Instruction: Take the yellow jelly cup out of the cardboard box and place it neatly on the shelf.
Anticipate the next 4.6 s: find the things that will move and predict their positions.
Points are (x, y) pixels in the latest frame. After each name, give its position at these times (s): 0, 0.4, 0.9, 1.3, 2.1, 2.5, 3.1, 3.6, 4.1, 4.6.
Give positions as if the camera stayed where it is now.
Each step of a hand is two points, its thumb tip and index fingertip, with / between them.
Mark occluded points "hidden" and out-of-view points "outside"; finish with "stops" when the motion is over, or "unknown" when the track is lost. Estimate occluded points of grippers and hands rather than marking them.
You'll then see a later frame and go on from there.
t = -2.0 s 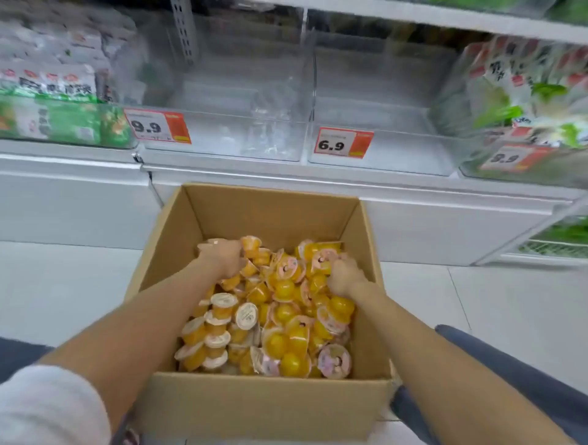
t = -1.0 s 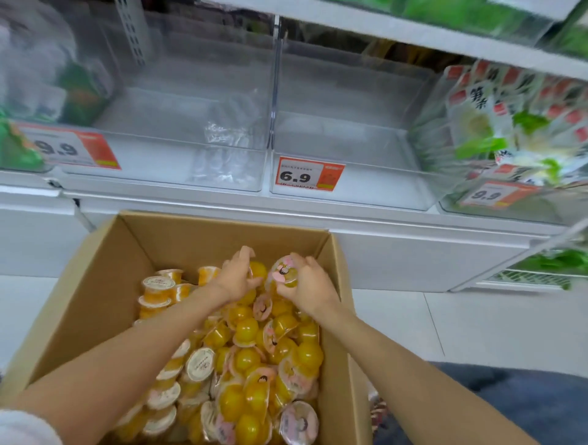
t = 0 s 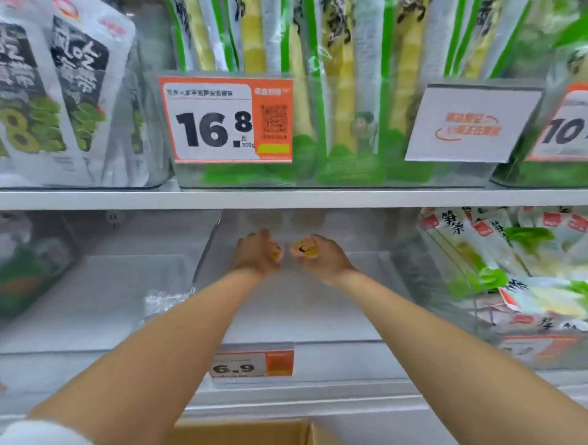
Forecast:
yellow jelly cup: (275, 252) (269, 253) (262, 253) (253, 253) stops
yellow jelly cup: (306, 250) (300, 258) (287, 253) (288, 253) (288, 253) (288, 253) hidden hidden hidden hidden
yellow jelly cup: hidden hidden hidden hidden outside outside (295, 292) (327, 260) (316, 254) (312, 253)
yellow jelly cup: hidden hidden hidden hidden outside outside (340, 259) (355, 262) (345, 254) (343, 253)
left hand: (278, 264)/(269, 242) (271, 256)/(273, 249) (265, 264)/(263, 247) (260, 312)/(259, 315) outside outside (283, 268)/(277, 274) (324, 243)/(315, 247) (320, 250)/(311, 241) (301, 272)/(301, 238)
right hand: (291, 257)/(302, 249) (293, 259)/(300, 265) (296, 255)/(299, 236) (300, 315)/(296, 314) outside outside (364, 261)/(349, 278) (362, 261)/(363, 264) (341, 250)/(344, 257) (343, 261)/(340, 242)

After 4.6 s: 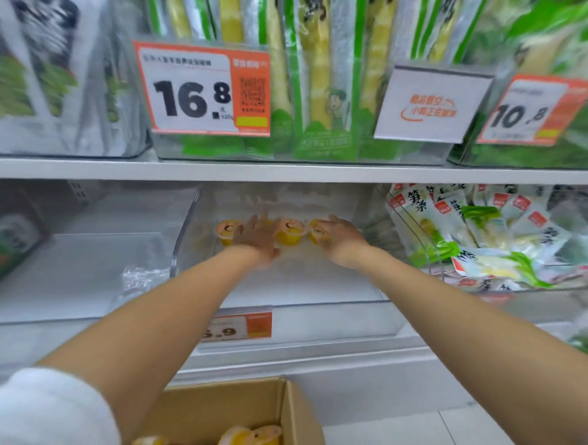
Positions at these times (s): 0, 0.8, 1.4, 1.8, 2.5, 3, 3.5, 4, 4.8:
yellow jelly cup: hidden hidden hidden hidden outside (196, 444) (234, 262) (245, 253) (234, 252)
yellow jelly cup: hidden hidden hidden hidden hidden (229, 435) (282, 266) (275, 254) (262, 254)
left hand: (278, 249)/(278, 217) (267, 250)/(267, 220) (215, 360)/(212, 363) outside outside outside (249, 285)/(227, 256) (256, 252)/(251, 242) (235, 271)/(238, 273)
right hand: (319, 238)/(316, 221) (296, 248)/(283, 224) (263, 341)/(263, 340) outside/(249, 441) outside/(253, 440) outside/(229, 418) (273, 285)/(284, 263) (265, 265)/(270, 257) (273, 259)/(272, 260)

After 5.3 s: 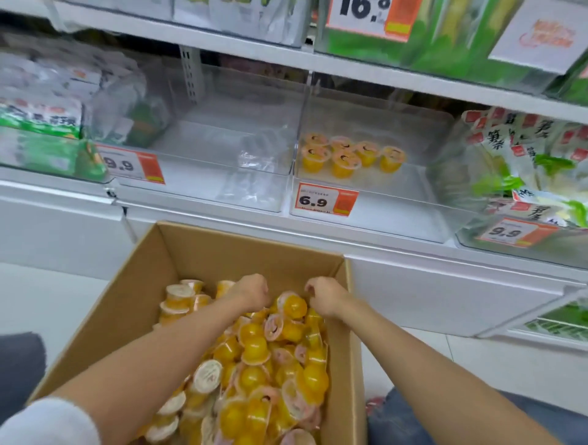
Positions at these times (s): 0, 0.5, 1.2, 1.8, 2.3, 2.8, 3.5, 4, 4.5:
yellow jelly cup: (275, 327) (274, 327) (270, 282) (378, 144) (372, 170) stops
yellow jelly cup: (292, 306) (286, 303) (305, 281) (410, 156) (400, 175) stops
left hand: (269, 298)/(268, 298) (282, 344)/(274, 320) (276, 297)/(270, 267) (390, 158)/(379, 133) (382, 182)/(381, 169) (375, 170)/(370, 148) (288, 266)/(283, 265) (263, 376)/(268, 344) (274, 340)/(269, 339)
right hand: (314, 301)/(305, 294) (284, 313)/(296, 303) (300, 298)/(309, 279) (398, 172)/(418, 150) (394, 175)/(398, 176) (397, 172)/(397, 172) (322, 267)/(320, 267) (302, 370)/(293, 342) (299, 332)/(301, 319)

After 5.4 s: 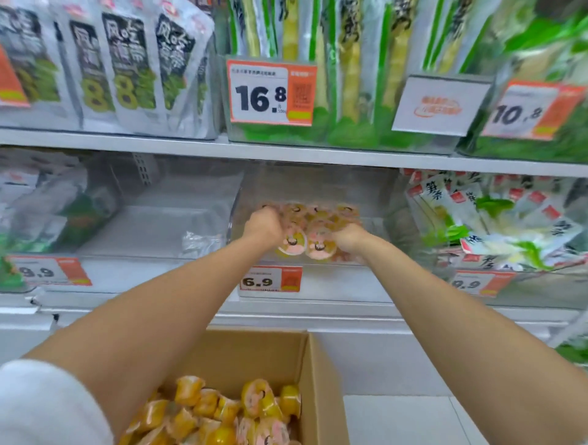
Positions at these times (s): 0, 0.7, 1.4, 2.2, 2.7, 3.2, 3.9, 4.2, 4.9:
yellow jelly cup: (292, 241) (271, 246) (266, 245) (261, 243) stops
yellow jelly cup: (321, 245) (296, 250) (295, 248) stops
yellow jelly cup: hidden hidden hidden hidden (207, 434) (276, 288) (332, 246) (329, 248) (324, 247)
yellow jelly cup: hidden hidden hidden (244, 438) (242, 434) (315, 289) (356, 251) stops
left hand: (286, 228)/(277, 228) (267, 251)/(270, 239) (273, 252)/(272, 253) outside outside/(207, 412) (286, 309)/(282, 266) (340, 264)/(335, 232) (336, 265)/(335, 231) (229, 348)/(232, 347)
right hand: (319, 237)/(322, 241) (301, 247)/(308, 243) (293, 255)/(293, 255) outside/(269, 427) (236, 438)/(259, 395) (297, 304)/(311, 280) (341, 255)/(348, 252) (343, 255)/(355, 251) (271, 352)/(265, 352)

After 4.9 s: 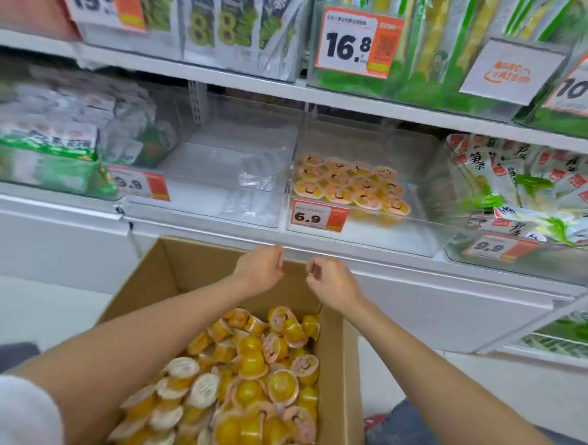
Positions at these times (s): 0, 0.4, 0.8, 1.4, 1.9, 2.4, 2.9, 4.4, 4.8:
yellow jelly cup: hidden (249, 347) (250, 349) (256, 294) (325, 170) (309, 200) (309, 205) hidden hidden
yellow jelly cup: hidden (271, 344) (270, 345) (289, 297) (371, 180) (360, 197) (353, 217) hidden hidden
yellow jelly cup: hidden hidden hidden hidden hidden hidden hidden (278, 387) (277, 375)
left hand: (276, 269)/(279, 269) (254, 362)/(241, 355) (263, 366)/(244, 358) (263, 271)/(265, 287) (349, 178)/(322, 156) (316, 210)/(320, 199) (310, 198)/(312, 196) (244, 378)/(248, 378) (256, 395)/(247, 386)
right hand: (311, 278)/(305, 277) (277, 342)/(282, 345) (281, 347)/(281, 351) (303, 286)/(305, 291) (391, 172)/(387, 172) (374, 198)/(374, 196) (362, 216)/(364, 213) (284, 407)/(275, 377) (281, 385)/(278, 364)

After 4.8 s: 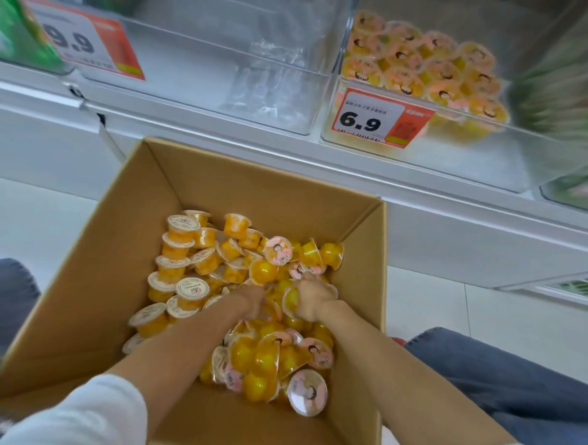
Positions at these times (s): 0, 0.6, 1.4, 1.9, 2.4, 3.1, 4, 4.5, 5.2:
yellow jelly cup: hidden (314, 214) (471, 106) (431, 136) (432, 133) (442, 134) stops
yellow jelly cup: (293, 301) (368, 211) (542, 115) (497, 153) (495, 144) hidden (483, 148) stops
yellow jelly cup: (277, 250) (277, 250) (277, 250) (277, 250) (277, 250) (277, 250) (280, 251) (279, 240) (471, 56)
yellow jelly cup: hidden hidden hidden hidden hidden (336, 278) (302, 249) (305, 244) outside
left hand: (271, 317)/(261, 306) (304, 197)/(316, 216) (489, 99)/(453, 101) (450, 121)/(462, 91) (438, 131)/(450, 85) (432, 96)/(422, 96) (287, 256)/(269, 248) (279, 238)/(268, 241) (486, 56)/(460, 68)
right hand: (297, 312)/(294, 289) (376, 186)/(359, 199) (522, 109)/(519, 130) (487, 153)/(475, 143) (475, 143)/(480, 140) (466, 131)/(467, 128) (310, 264)/(307, 245) (289, 243)/(306, 238) (541, 57)/(531, 70)

